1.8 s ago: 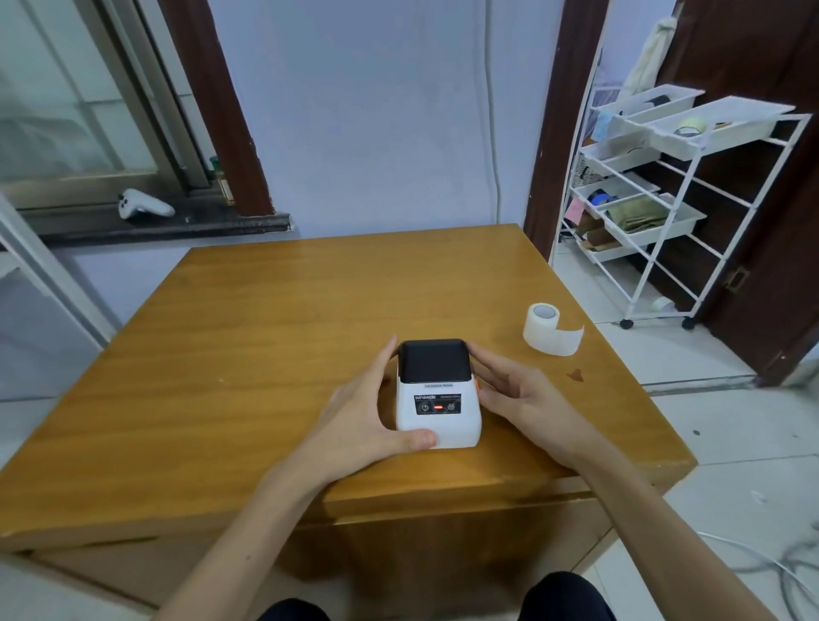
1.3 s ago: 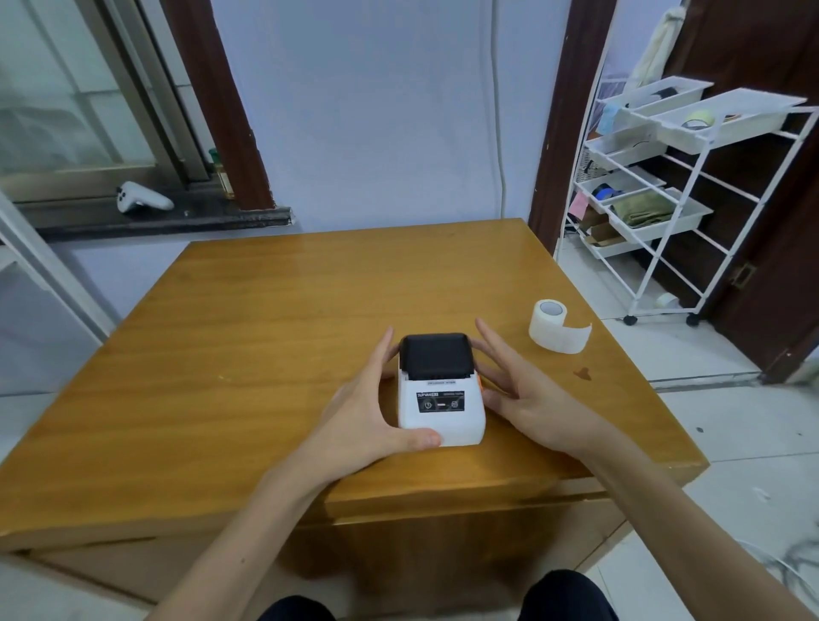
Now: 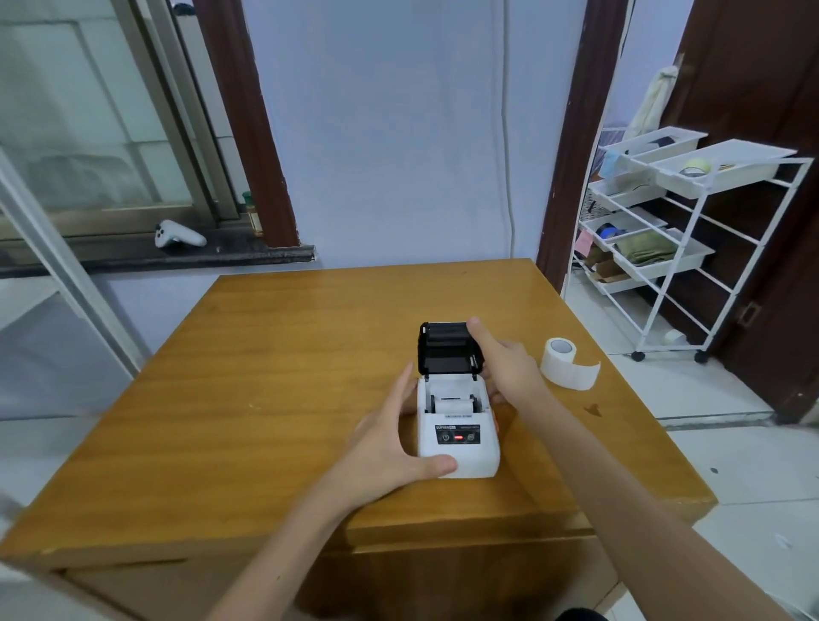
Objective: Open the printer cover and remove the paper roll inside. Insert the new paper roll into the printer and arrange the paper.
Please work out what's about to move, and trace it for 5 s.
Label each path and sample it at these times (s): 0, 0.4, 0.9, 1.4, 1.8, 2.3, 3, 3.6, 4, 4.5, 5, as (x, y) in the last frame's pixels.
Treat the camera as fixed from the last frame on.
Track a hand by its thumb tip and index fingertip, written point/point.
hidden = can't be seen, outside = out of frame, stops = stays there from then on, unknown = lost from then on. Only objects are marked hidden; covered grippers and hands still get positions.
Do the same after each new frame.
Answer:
small thin white paper roll: (453, 406) (453, 406) (446, 403) (504, 384) (514, 390) (524, 393) (524, 393) hidden hidden hidden hidden
large white label paper roll: (561, 361) (561, 361) (561, 361) (561, 361) (561, 361) (555, 362) (558, 355) (477, 372) (454, 374) (451, 382) (456, 386)
left hand: (466, 465)/(417, 355) (464, 465)/(416, 355) (464, 464)/(417, 356) (468, 461)/(422, 357) (467, 461)/(423, 358) (469, 461)/(417, 357) (469, 461)/(419, 357) (469, 459)/(421, 356) (429, 397)/(407, 352) (437, 397)/(432, 345) (443, 391)/(450, 355)
right hand: (473, 312)/(472, 367) (459, 375)/(452, 372) (445, 407)/(444, 407) (506, 381)/(497, 384) (523, 386)/(522, 370) (553, 357)/(549, 335) (554, 363)/(548, 335) (478, 359)/(470, 356) (451, 358)/(464, 369) (444, 361)/(458, 375) (449, 358)/(448, 370)

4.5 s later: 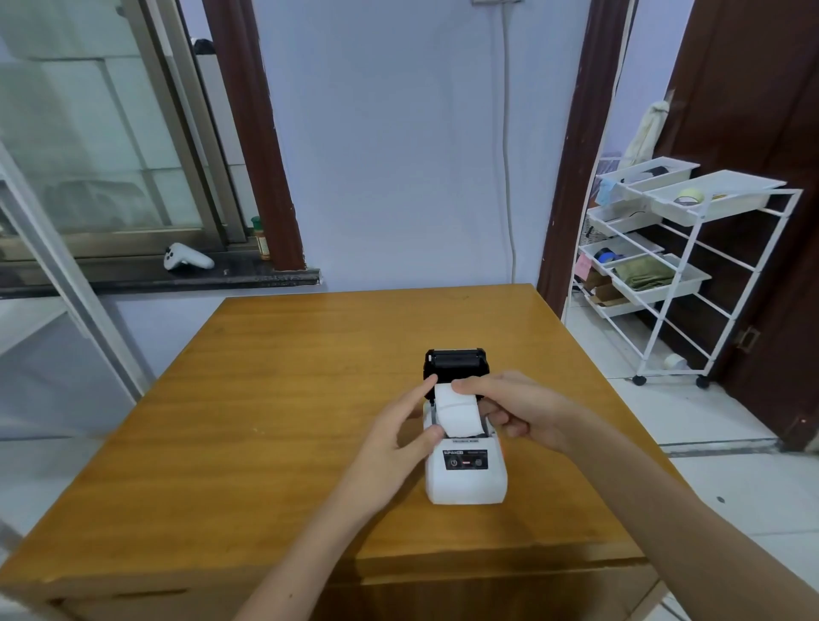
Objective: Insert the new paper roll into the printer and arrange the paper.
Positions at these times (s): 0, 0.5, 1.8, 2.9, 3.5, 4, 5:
left hand: (442, 423)/(438, 372) (448, 417)/(456, 381) (468, 467)/(436, 387) (441, 423)/(442, 389) (431, 428)/(427, 396) (442, 444)/(439, 433) (450, 456)/(454, 428)
right hand: (450, 387)/(463, 401) (454, 385)/(454, 396) (466, 421)/(458, 395) (463, 427)/(450, 392) (466, 401)/(456, 396) stops

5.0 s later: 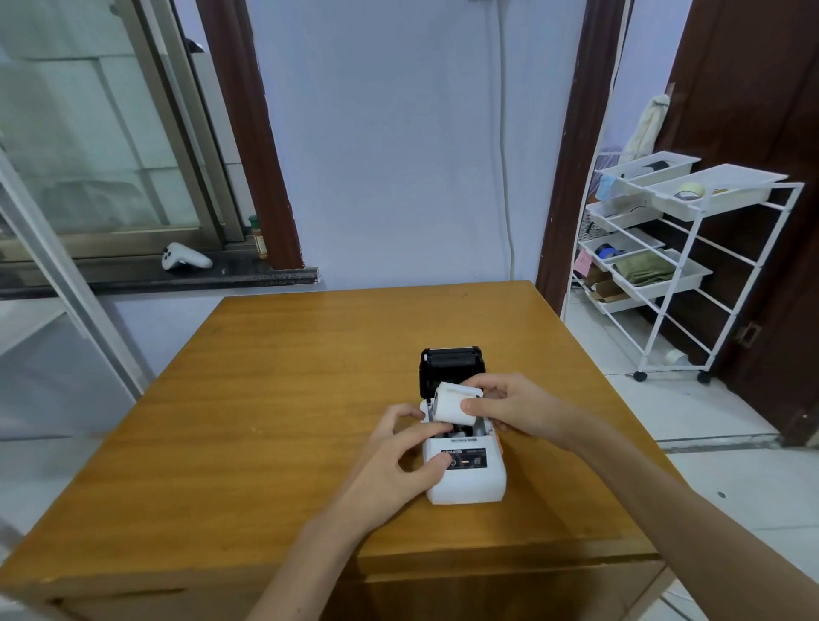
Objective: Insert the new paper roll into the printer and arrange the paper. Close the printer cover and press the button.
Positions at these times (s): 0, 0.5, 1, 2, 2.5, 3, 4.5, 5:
large white label paper roll: (456, 403) (458, 402) (456, 410) (459, 407) (453, 420) stops
left hand: (446, 454)/(451, 426) (447, 453)/(450, 423) (447, 452)/(452, 424) (446, 449)/(446, 420) (445, 453)/(440, 420) (443, 454)/(439, 422) (427, 429)/(424, 404) (421, 417)/(429, 398)
right hand: (458, 403)/(449, 400) (465, 398)/(463, 415) (458, 407)/(440, 388) (461, 402)/(444, 384) (456, 423)/(437, 404) (461, 426)/(460, 420) (498, 340)/(493, 331) (474, 349)/(456, 353)

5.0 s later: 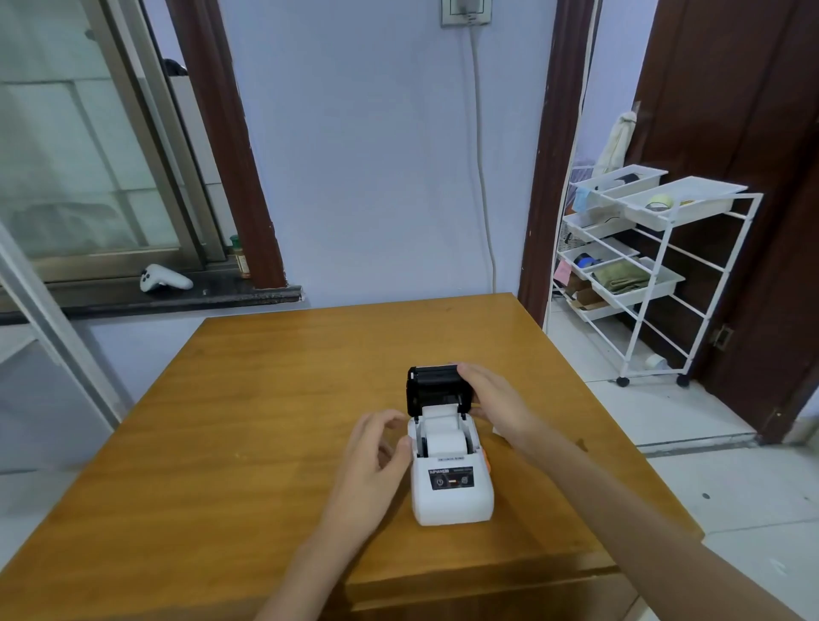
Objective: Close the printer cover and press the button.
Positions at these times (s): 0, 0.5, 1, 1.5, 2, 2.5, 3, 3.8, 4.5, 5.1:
large white label paper roll: (444, 438) (444, 439) (448, 445) (448, 457) hidden hidden hidden hidden hidden hidden
left hand: (409, 436)/(416, 416) (421, 410)/(429, 406) (432, 449)/(441, 453) (424, 462)/(438, 460) (422, 419)/(417, 394) (426, 430)/(418, 397) (424, 434)/(420, 404) (464, 518)/(421, 415) (459, 509)/(412, 409) (460, 508)/(412, 410)
right hand: (459, 365)/(442, 369) (461, 363)/(438, 372) (457, 369)/(441, 359) (454, 406)/(439, 402) (446, 424)/(435, 406) (454, 419)/(449, 398) (454, 420)/(448, 402) (468, 475)/(468, 421) (462, 472)/(478, 410) (462, 470)/(477, 408)

